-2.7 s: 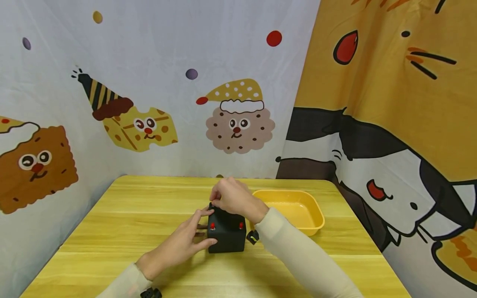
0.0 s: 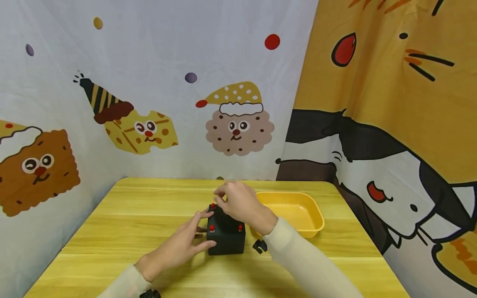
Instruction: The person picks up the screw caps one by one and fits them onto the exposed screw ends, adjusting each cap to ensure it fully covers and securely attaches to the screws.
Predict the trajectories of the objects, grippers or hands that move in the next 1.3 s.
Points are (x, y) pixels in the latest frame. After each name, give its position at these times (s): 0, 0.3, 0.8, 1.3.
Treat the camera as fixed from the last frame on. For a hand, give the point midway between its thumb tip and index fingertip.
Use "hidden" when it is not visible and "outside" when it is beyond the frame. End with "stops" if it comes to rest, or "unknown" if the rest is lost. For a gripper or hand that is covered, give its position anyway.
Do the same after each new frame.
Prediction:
right hand: (215, 198) (223, 198) (237, 198) (249, 199)

